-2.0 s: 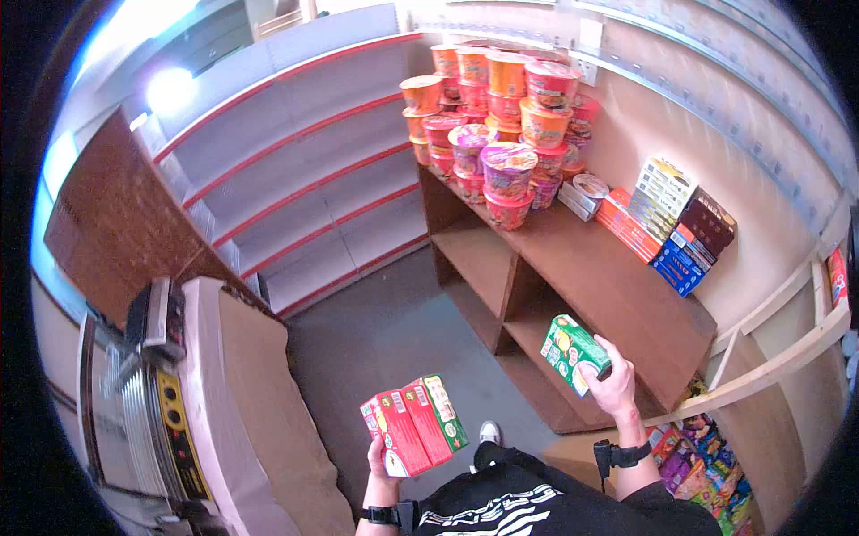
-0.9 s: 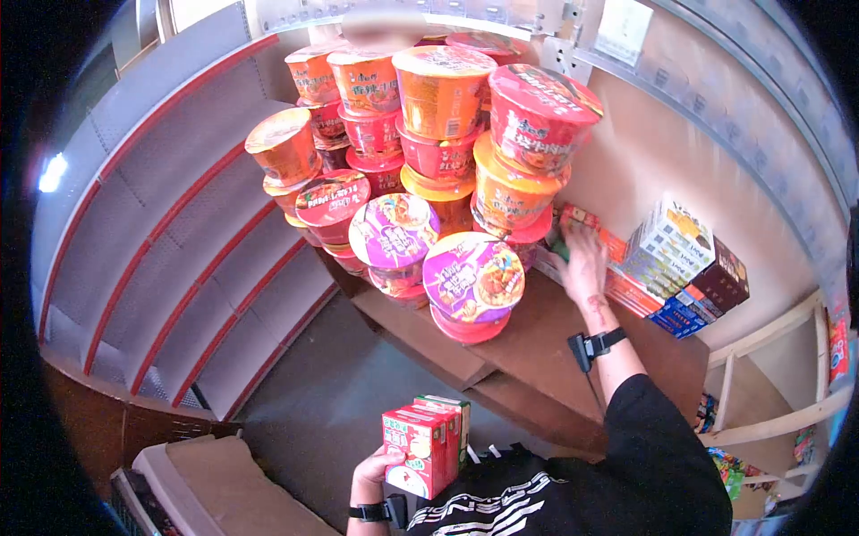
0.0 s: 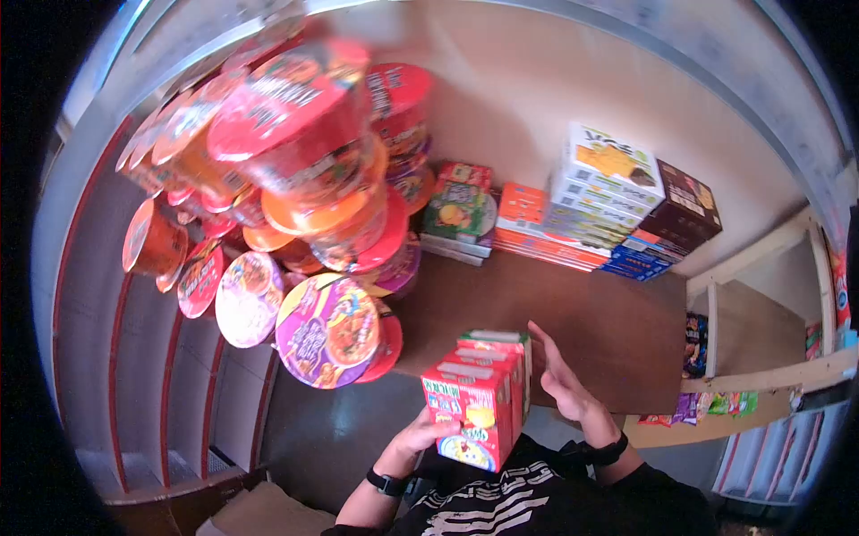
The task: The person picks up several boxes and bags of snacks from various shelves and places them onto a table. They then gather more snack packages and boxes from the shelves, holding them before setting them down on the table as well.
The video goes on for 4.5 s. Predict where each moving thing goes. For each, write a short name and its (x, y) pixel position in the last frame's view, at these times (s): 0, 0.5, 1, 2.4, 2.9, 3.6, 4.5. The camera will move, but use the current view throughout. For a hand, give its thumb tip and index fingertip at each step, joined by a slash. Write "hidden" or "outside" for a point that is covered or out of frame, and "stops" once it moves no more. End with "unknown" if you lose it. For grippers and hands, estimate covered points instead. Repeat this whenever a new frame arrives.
bunch of three snack boxes (red, red, green): (478, 399) (512, 344) (505, 332) (460, 167) stops
left hand: (455, 428)/(467, 393) (518, 388)/(502, 310) (504, 391)/(465, 311) (430, 442)/(411, 411) (421, 444)/(401, 411) (460, 438)/(466, 416) (546, 416)/(551, 380)
right hand: (543, 376)/(534, 323) (516, 393)/(523, 317) (511, 392)/(512, 326) (454, 195)/(490, 146) (480, 270)/(506, 223) (589, 401)/(596, 391) (635, 493)/(640, 487)

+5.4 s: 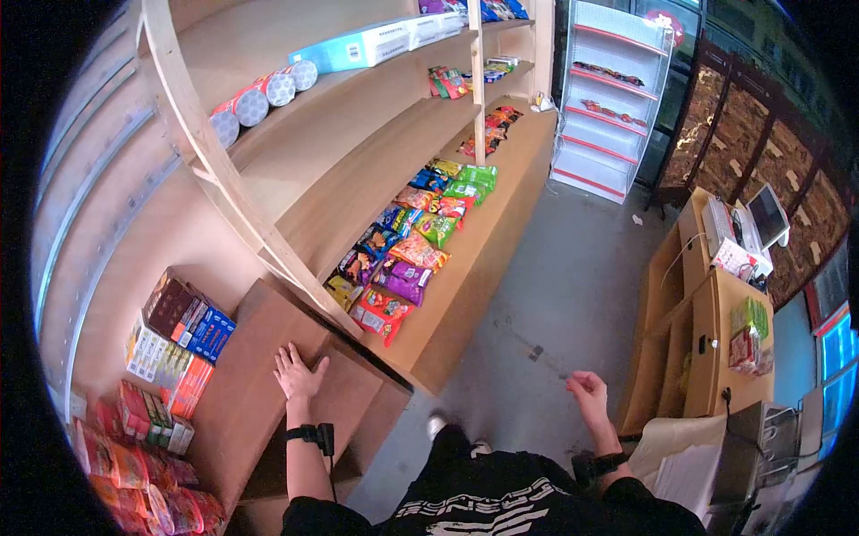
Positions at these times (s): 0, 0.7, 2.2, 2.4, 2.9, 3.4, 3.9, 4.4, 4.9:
left hand: (326, 362)/(287, 343) (381, 218)/(373, 212) (370, 192)/(356, 189) (404, 157)/(390, 153) (429, 138)/(409, 135) (427, 138)/(409, 137) (423, 142)/(405, 136) (435, 127)/(416, 121) (436, 125)/(415, 121)
right hand: (570, 382)/(572, 377) (600, 337)/(602, 332) (561, 224)/(562, 224) (568, 212)/(568, 211) (588, 201)/(588, 202) (584, 188)/(584, 190) (588, 179)/(589, 182) (558, 144)/(558, 146) (488, 87)/(489, 80)

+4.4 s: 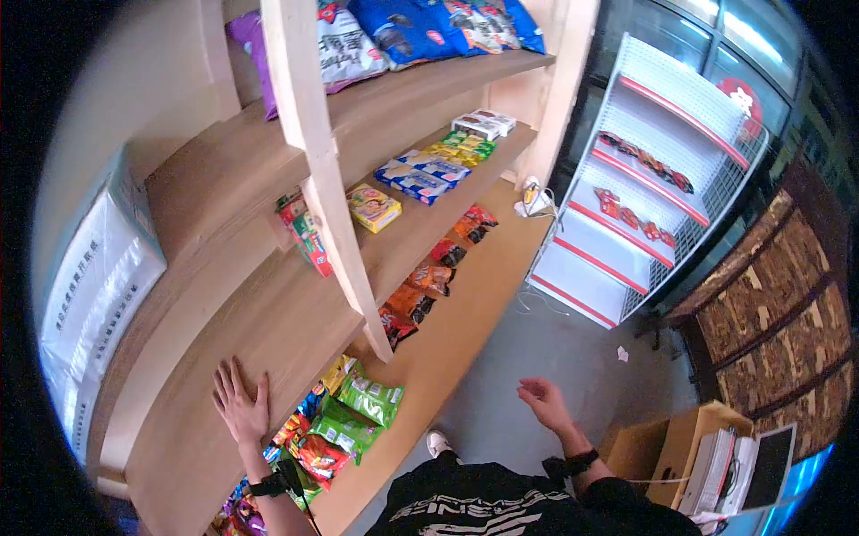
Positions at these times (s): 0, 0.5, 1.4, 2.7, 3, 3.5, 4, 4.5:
bunch of three snack boxes (red, green, red): (305, 233) (305, 233) (305, 233) (305, 233) (315, 250) (310, 256) (307, 267) (316, 247)
left hand: (261, 381)/(230, 359) (260, 379)/(227, 360) (264, 361)/(226, 363) unknown
right hand: (520, 392)/(520, 383) (403, 241)/(412, 215) (395, 258)/(405, 226) (330, 220)/(318, 220) (325, 234)/(314, 219) (321, 252)/(310, 244) (322, 275)/(311, 226) (320, 265)/(317, 214)

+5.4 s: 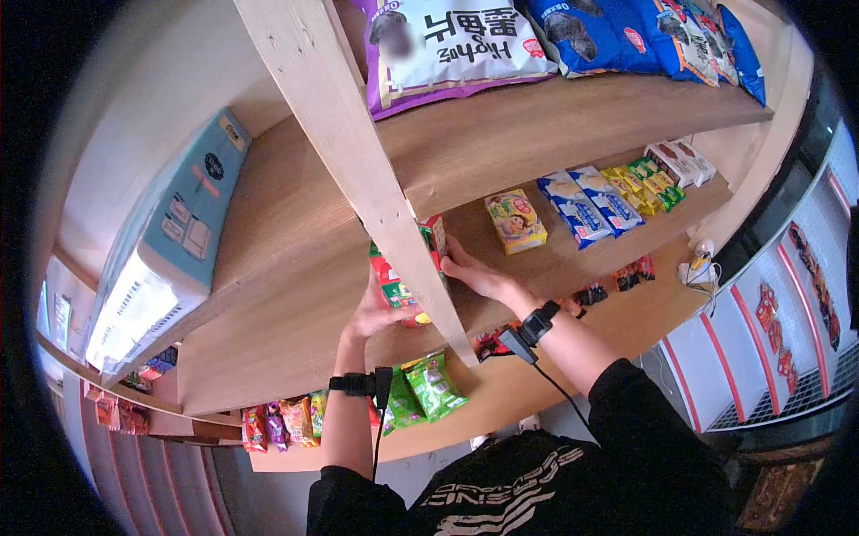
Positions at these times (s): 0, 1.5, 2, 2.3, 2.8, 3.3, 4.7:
bunch of three snack boxes (red, green, red): (407, 272) (334, 316) (338, 311) (337, 309) (329, 333) (331, 469) outside
small yellow snack box: (515, 221) (515, 221) (498, 230) (497, 233) (512, 275) (365, 442) (265, 381)
left hand: (420, 310)/(395, 250) (360, 333)/(291, 323) (368, 335)/(295, 317) (373, 332)/(298, 313) (354, 360)/(302, 341) (327, 507)/(326, 474) outside
right hand: (434, 263)/(438, 230) (500, 254)/(520, 214) (503, 263)/(511, 223) (503, 267)/(508, 228) (527, 300)/(529, 258) (411, 454)/(382, 410) (288, 387)/(272, 357)

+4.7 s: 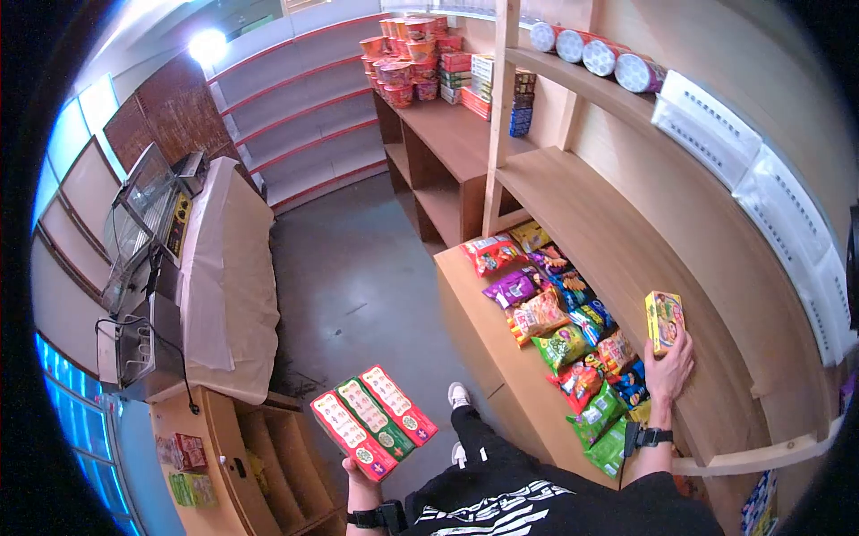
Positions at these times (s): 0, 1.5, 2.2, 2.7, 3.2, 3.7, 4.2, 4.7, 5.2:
bunch of three snack boxes (red, green, red): (373, 422) (311, 299) (286, 232) (266, 220) (282, 184) (320, 154) (352, 131) (374, 114) (397, 102)
small yellow snack box: (664, 323) (522, 171) (405, 201) (377, 189) (389, 154) (430, 130) (440, 126) (434, 118) (447, 122)
left hand: (340, 462)/(362, 414) (282, 321)/(303, 302) (255, 247)/(286, 236) (243, 231)/(271, 223) (261, 188)/(284, 190) (301, 152)/(317, 161) (334, 125)/(348, 138) (359, 110)/(372, 120) (382, 97)/(396, 109)
right hand: (652, 342)/(682, 322) (517, 178)/(539, 168) (411, 198)/(412, 199) (377, 180)/(380, 185) (391, 144)/(391, 151) (424, 122)/(432, 129) (430, 117)/(442, 125) (418, 115)/(436, 107) (425, 121)/(449, 111)

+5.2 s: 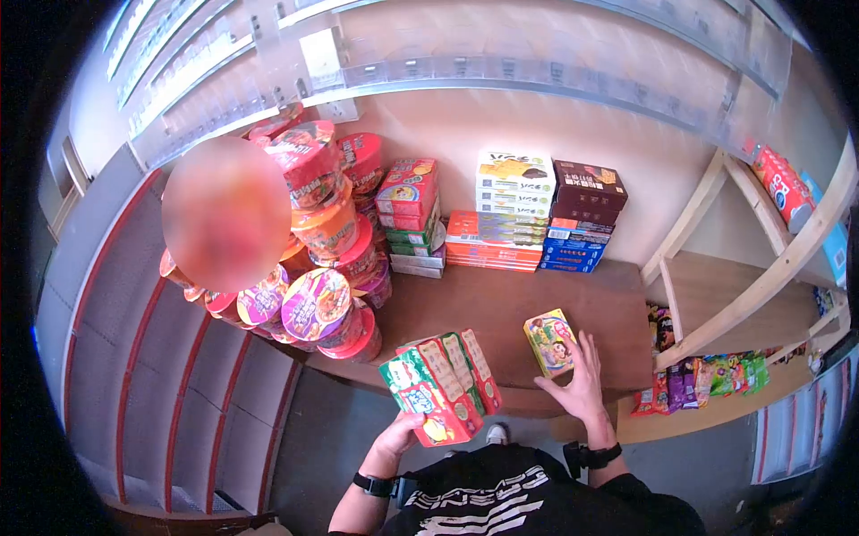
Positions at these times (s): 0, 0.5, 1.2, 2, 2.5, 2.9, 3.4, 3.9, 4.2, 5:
bunch of three snack boxes (red, green, red): (440, 387) (497, 345) (474, 335) (461, 268) (449, 235) (446, 236) (436, 214) (445, 237) (456, 273) (452, 303)
left hand: (419, 413)/(437, 390) (499, 405)/(484, 345) (487, 379)/(479, 358) (465, 311)/(426, 270) (426, 266)/(431, 250) (425, 273)/(431, 253) (405, 245)/(420, 228) (413, 262)/(435, 247) (428, 296)/(440, 287) (434, 322)/(432, 325)
right hand: (544, 379)/(570, 336) (516, 401)/(529, 308) (499, 377)/(500, 302) (485, 281)/(464, 279) (454, 253)/(467, 224) (449, 259)/(475, 219) (443, 239)/(477, 201) (440, 265)/(486, 222) (465, 298)/(485, 264) (466, 307)/(454, 306)

